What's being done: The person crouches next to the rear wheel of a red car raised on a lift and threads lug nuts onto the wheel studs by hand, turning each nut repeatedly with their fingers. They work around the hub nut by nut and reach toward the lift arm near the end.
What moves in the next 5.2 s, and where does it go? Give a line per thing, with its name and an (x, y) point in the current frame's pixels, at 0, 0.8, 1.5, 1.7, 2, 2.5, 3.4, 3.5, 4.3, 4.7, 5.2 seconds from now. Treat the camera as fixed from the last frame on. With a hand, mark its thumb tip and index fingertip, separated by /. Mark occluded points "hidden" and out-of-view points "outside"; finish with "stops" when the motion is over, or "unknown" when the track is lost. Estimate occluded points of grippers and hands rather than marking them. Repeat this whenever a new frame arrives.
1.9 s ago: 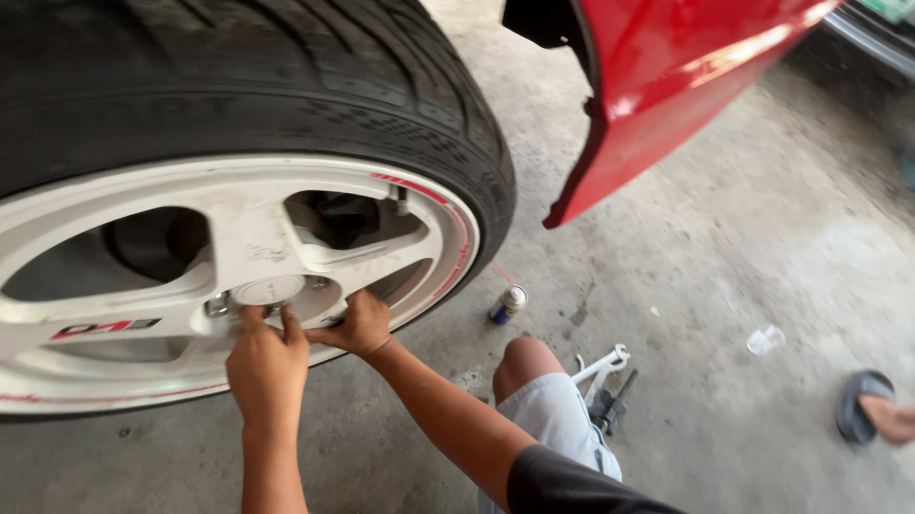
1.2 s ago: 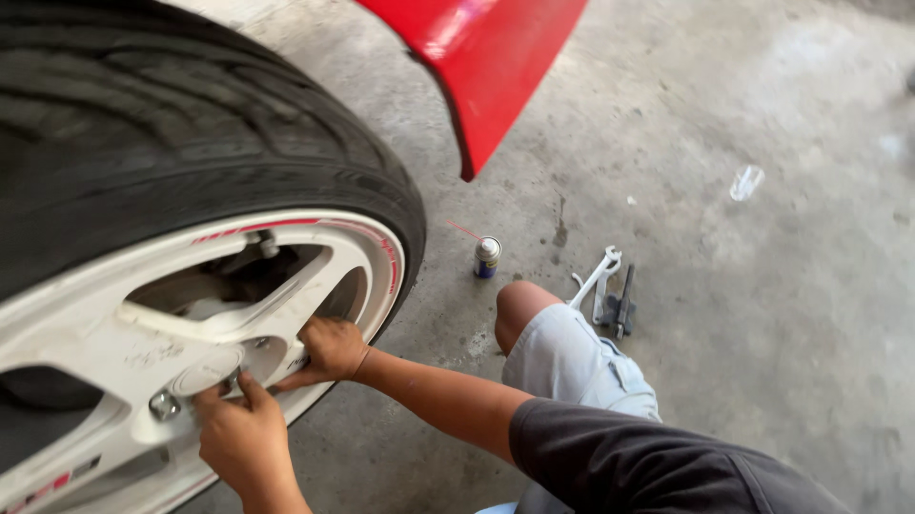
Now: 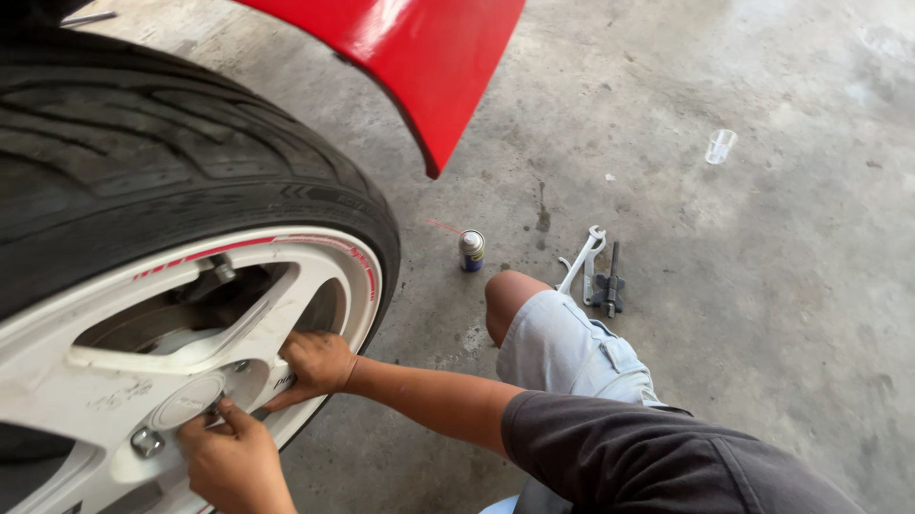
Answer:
white five-spoke wheel with tire: (179, 350) (207, 316) (193, 313) (197, 312) (194, 314) (202, 314) (207, 318) (200, 323) (208, 314) (205, 313) (165, 339)
chrome lug nut: (146, 443) (146, 443) (159, 425) (161, 422) (157, 426) (157, 434) (133, 452) (135, 451) (134, 449) (121, 466) (121, 466)
left hand: (230, 401)/(217, 422) (239, 387)/(216, 400) (169, 424)/(186, 408) (165, 420)/(182, 406) (165, 422)/(181, 408) (176, 427)/(191, 406) (170, 453)/(179, 422) (174, 451)/(179, 422) (180, 448)/(178, 419) (159, 461)/(154, 457) (220, 423)/(161, 446)
right hand: (274, 409)/(282, 350) (279, 367)/(307, 320) (280, 373)/(298, 315) (283, 372)/(308, 320) (282, 372)/(306, 318) (282, 372)/(302, 315) (294, 373)/(305, 315) (292, 376)/(301, 317) (292, 371)/(308, 318) (290, 371)/(308, 318) (298, 406)/(296, 365)

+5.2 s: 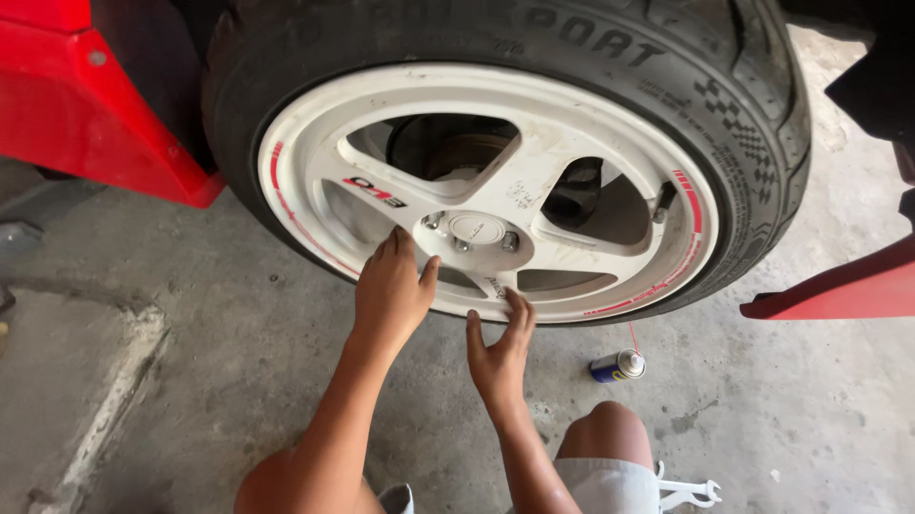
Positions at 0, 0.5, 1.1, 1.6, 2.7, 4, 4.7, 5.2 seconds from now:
white five-spoke wheel with tire: (483, 188) (488, 189) (487, 193) (478, 190) (493, 208) (484, 229) stops
chrome lug nut: (462, 246) hidden hidden hidden hidden hidden (471, 275) (466, 272)
left hand: (436, 260)/(401, 228) (434, 270)/(401, 223) (426, 262)/(400, 219) (411, 269)/(391, 216) (428, 264)/(408, 245) (456, 295)/(413, 255) stops
right hand: (472, 311)/(506, 293) (437, 230)/(431, 240) (441, 223)/(432, 233) (426, 220)/(419, 238) (431, 244)/(432, 251) (457, 272)/(475, 279) stops

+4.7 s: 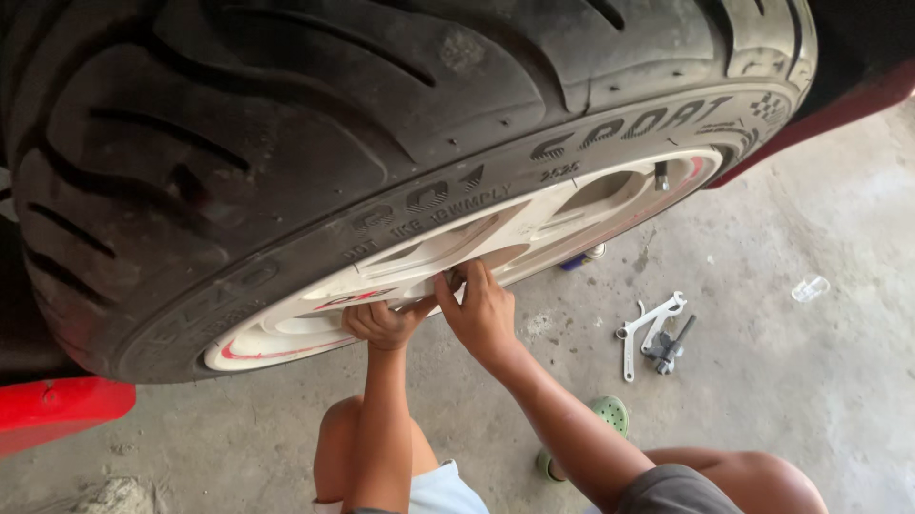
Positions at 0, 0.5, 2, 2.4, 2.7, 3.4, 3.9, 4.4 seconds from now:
chrome lug nut: (456, 276) (450, 275) (447, 265) stops
left hand: (446, 287)/(378, 286) (447, 287)/(380, 287) (443, 284)/(378, 281) (429, 292)/(376, 281) (421, 292)/(374, 278) (422, 287)/(377, 276) stops

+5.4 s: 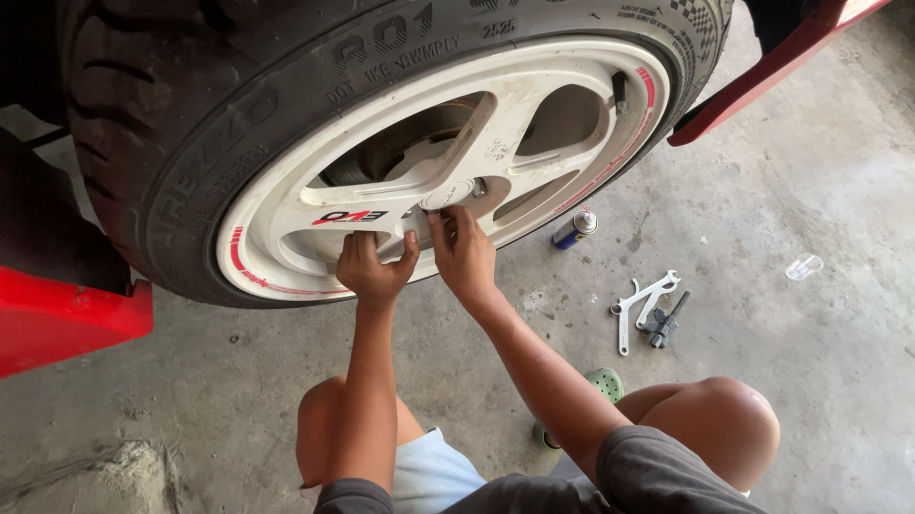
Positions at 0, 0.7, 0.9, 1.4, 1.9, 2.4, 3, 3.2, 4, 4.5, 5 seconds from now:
white five-spoke wheel with tire: (436, 160) (435, 163) (434, 161) (427, 153) (427, 153) (427, 153) (427, 153) (422, 148) (433, 159) (429, 156) (430, 153)
left hand: (412, 229)/(382, 225) (412, 229)/(380, 226) (407, 229)/(374, 223) (426, 238)/(385, 247) (478, 172)/(467, 164) (478, 165)/(475, 163) (477, 166)/(476, 161) (477, 169)/(475, 165) stops
right hand: (429, 220)/(447, 213) (426, 226)/(448, 214) (427, 222)/(441, 215) (429, 229)/(441, 217) (431, 245)/(429, 223) (463, 248)/(463, 241) (470, 226)/(494, 171) (514, 174)/(496, 149) (532, 168)/(509, 143) (527, 165)/(502, 143) (525, 163)/(503, 140)

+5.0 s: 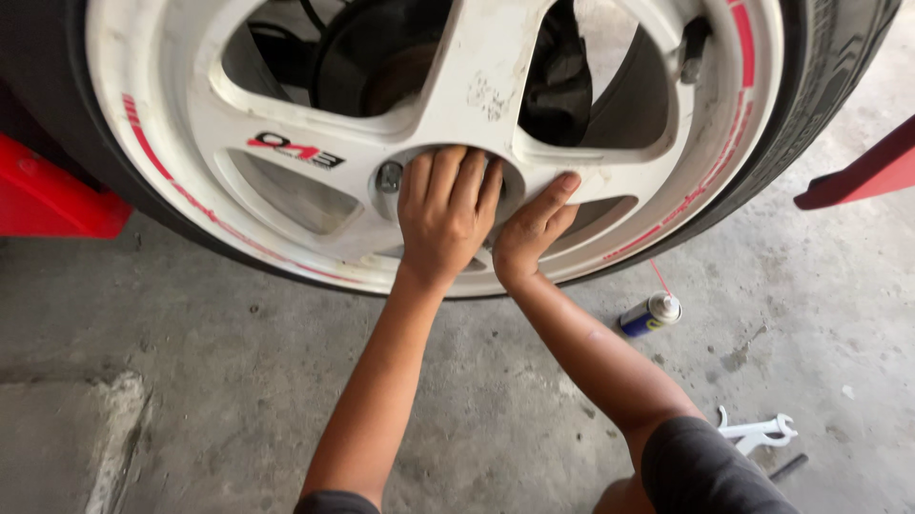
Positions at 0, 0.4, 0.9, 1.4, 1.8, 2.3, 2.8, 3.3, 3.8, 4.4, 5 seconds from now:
white five-spoke wheel with tire: (450, 136) (453, 138) (446, 138) (446, 138) (442, 136) (445, 136) (445, 135) (446, 127) stops
left hand: (496, 156)/(482, 149) (496, 159)/(486, 146) (493, 200)/(483, 188) (480, 210)/(491, 185) (411, 205)/(403, 189) (386, 183)/(380, 174) (396, 187)/(382, 169) (399, 189)/(384, 168) (399, 176)/(373, 171) (388, 176)/(381, 164) (392, 183)/(387, 165)
right hand: (575, 184)/(559, 156) (575, 185)/(557, 157) (570, 181)/(545, 164) (566, 184)/(543, 167) (564, 183)/(544, 163) (565, 181)/(544, 161) stops

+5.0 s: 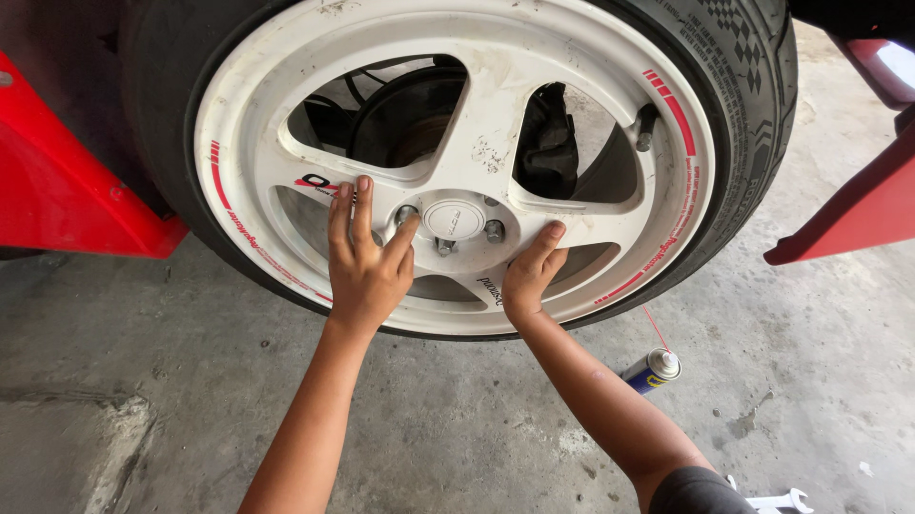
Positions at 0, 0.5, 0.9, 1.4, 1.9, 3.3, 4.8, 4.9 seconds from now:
left hand: (408, 228)/(405, 212) (407, 227)/(403, 214) (409, 226)/(405, 214) (392, 237)/(338, 219) (415, 239)/(398, 245) (419, 231)/(396, 236) (410, 228)/(394, 251) (409, 229)/(397, 243)
right hand: (559, 228)/(543, 212) (557, 230)/(542, 213) (556, 230)/(540, 214) (556, 228)/(544, 209) (497, 241)/(497, 247) (476, 255)/(496, 267) (498, 245)/(506, 280) (500, 246)/(502, 271)

